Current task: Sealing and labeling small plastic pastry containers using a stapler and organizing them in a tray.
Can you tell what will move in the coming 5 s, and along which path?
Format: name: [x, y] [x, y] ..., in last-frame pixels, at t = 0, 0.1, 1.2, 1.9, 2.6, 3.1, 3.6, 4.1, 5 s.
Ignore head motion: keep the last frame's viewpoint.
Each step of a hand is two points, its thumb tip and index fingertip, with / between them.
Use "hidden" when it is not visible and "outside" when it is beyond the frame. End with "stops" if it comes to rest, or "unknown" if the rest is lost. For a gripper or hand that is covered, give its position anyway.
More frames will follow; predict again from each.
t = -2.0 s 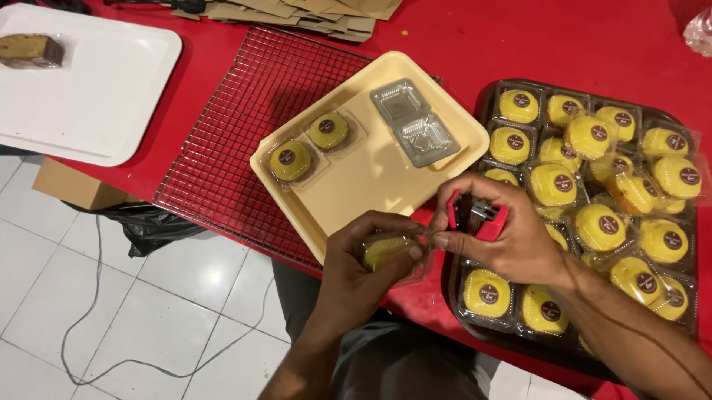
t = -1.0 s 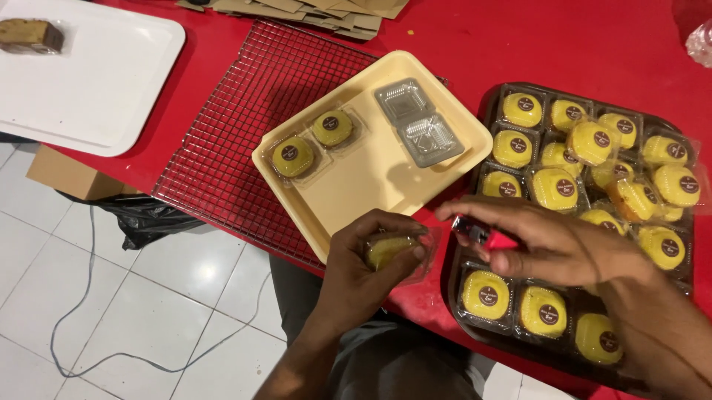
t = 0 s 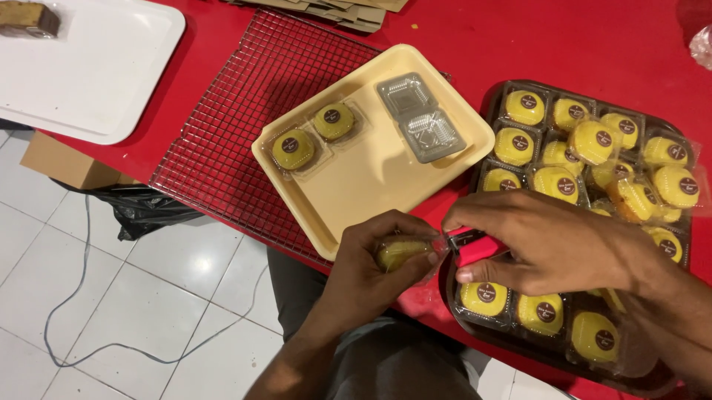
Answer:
pink stapler: [474, 244] [472, 245] [504, 211] [499, 241] [488, 223] [473, 218] [490, 211] [481, 215] [463, 236]
yellow pastry in clear container: [406, 254] [407, 253] [406, 249] [405, 246] [406, 243] [386, 240] [390, 240] [395, 241] [392, 247]
left hand: [439, 255]/[437, 242] [438, 254]/[436, 241] [434, 253]/[430, 239] [435, 247]/[427, 229] [432, 238]/[423, 224] [411, 234]/[406, 213] [415, 236]/[409, 213] [420, 237]/[411, 215] [424, 249]/[419, 228]
right hand: [456, 282]/[460, 249] [453, 283]/[462, 249] [476, 242]/[473, 229] [452, 229]/[469, 213] [459, 231]/[460, 212] [456, 236]/[442, 198] [454, 235]/[442, 204] [452, 239]/[434, 209] [450, 275]/[427, 220]

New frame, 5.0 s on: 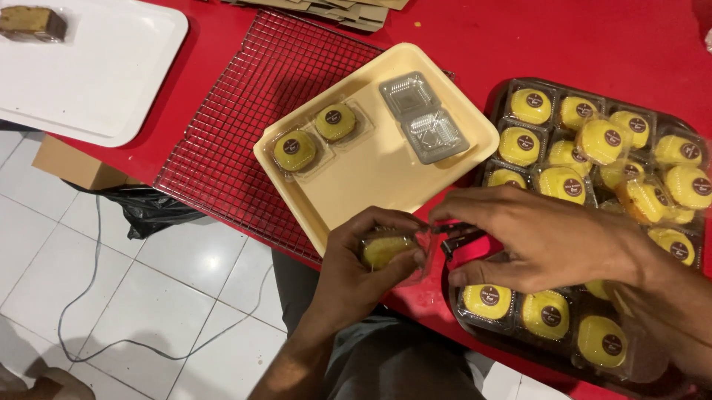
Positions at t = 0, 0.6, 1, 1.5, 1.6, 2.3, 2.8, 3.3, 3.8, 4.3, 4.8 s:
pink stapler: [465, 240] [467, 247] [464, 252] [467, 252] [468, 253] [491, 255] [509, 276] [505, 257] [492, 260] [479, 263] [474, 263]
yellow pastry in clear container: [392, 251] [399, 258] [403, 257] [402, 257] [400, 258] [422, 255] [448, 255] [434, 253] [425, 252] [421, 255] [419, 254]
left hand: [424, 253]/[419, 232] [430, 264]/[429, 245] [430, 266]/[432, 248] [431, 268]/[429, 252] [431, 269]/[429, 251] [449, 270]/[450, 250] [475, 271]/[478, 249] [460, 265]/[462, 245] [456, 266]/[459, 245] [449, 265]/[452, 251] [449, 265]/[449, 254]
right hand: [451, 280]/[428, 223] [452, 283]/[434, 243] [450, 286]/[440, 253] [448, 284]/[456, 260] [449, 284]/[461, 263] [470, 284]/[469, 257] [490, 303]/[484, 256] [489, 276]/[493, 250] [478, 289]/[465, 243] [461, 290]/[473, 259] [454, 288]/[468, 260]

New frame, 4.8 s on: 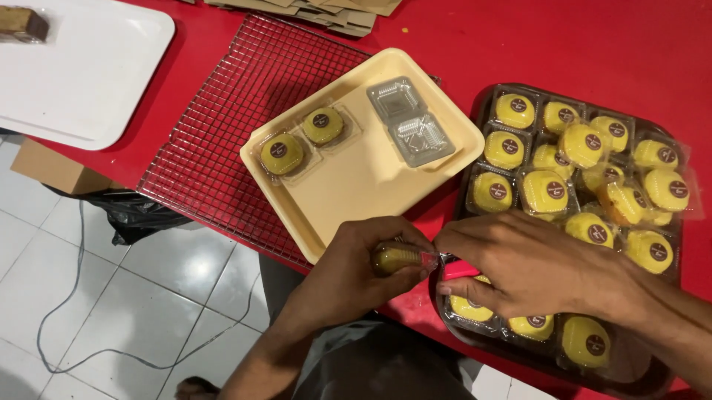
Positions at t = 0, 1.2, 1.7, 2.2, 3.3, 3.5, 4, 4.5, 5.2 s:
pink stapler: [457, 267] [460, 259] [457, 259] [459, 276] [499, 240] [483, 232] [445, 215] [443, 223] [438, 231]
yellow pastry in clear container: [402, 259] [403, 252] [401, 252] [401, 265] [392, 234] [381, 231] [346, 217] [350, 197] [351, 199]
left hand: [431, 269]/[431, 258] [423, 270]/[425, 251] [424, 273]/[425, 250] [429, 277]/[430, 261] [421, 243]/[419, 227] [410, 243]/[405, 224] [361, 199]/[351, 190] [360, 179]/[350, 161] [360, 181]/[350, 164]
right hand: [438, 293]/[451, 264] [434, 288]/[443, 261] [435, 289]/[432, 250] [441, 297]/[455, 271] [476, 265]/[463, 211] [462, 261]/[452, 203] [442, 232]/[414, 201] [432, 241]/[414, 232] [417, 253]/[405, 233]

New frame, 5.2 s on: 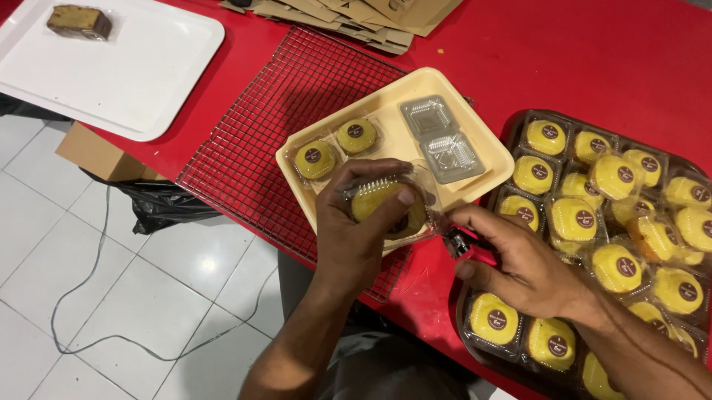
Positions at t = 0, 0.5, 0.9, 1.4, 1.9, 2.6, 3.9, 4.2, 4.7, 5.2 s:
pink stapler: [468, 246] [460, 251] [438, 275] [445, 259] stops
yellow pastry in clear container: [388, 207] [385, 207] [391, 214] [410, 225] [412, 128] [391, 115] stops
empty open clear clamshell container: [441, 139] [441, 139] [441, 139] [441, 139] [441, 139] [435, 136] [461, 133] [453, 142] [455, 156] [460, 192]
left hand: [408, 189]/[399, 173] [394, 184]/[390, 169] [423, 207]/[408, 177] [416, 248]/[415, 200] [346, 201]/[322, 171] [316, 199]/[300, 179] [453, 161]/[450, 135] [462, 166]/[445, 146] [452, 190]/[440, 163] [449, 215]/[440, 192]
right hand: [454, 263]/[441, 243] [448, 274]/[437, 251] [427, 293]/[422, 257] [446, 260]/[432, 199] [400, 156]/[413, 101] [430, 179]/[430, 131] [498, 209]/[490, 194] [530, 300]/[527, 270] [574, 317]/[596, 298] [585, 367]/[604, 359]

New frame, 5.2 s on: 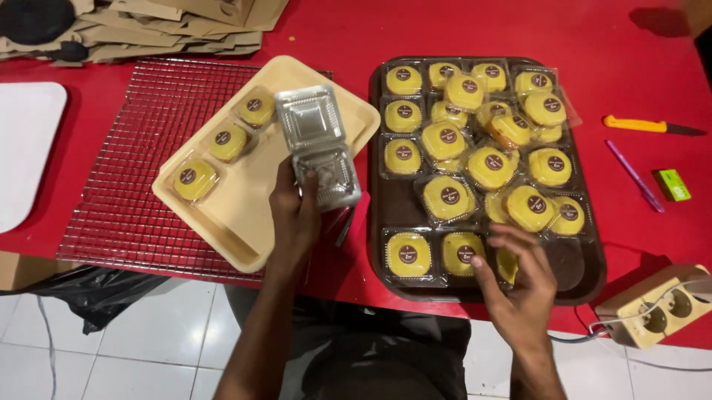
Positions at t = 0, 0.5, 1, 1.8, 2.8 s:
empty open clear clamshell container: [318, 147] [336, 88] [333, 96] stops
yellow pastry in clear container: [447, 199] [447, 199] [447, 199] [434, 195] [418, 205]
left hand: [310, 170]/[306, 155] [324, 107]/[320, 92] [434, 207]/[413, 172] [414, 230]/[398, 171] [384, 219]/[364, 188]
right hand: [476, 256]/[488, 243] [480, 262]/[487, 259] [509, 235]/[516, 213] [474, 225]/[478, 201] [448, 229]/[456, 210]

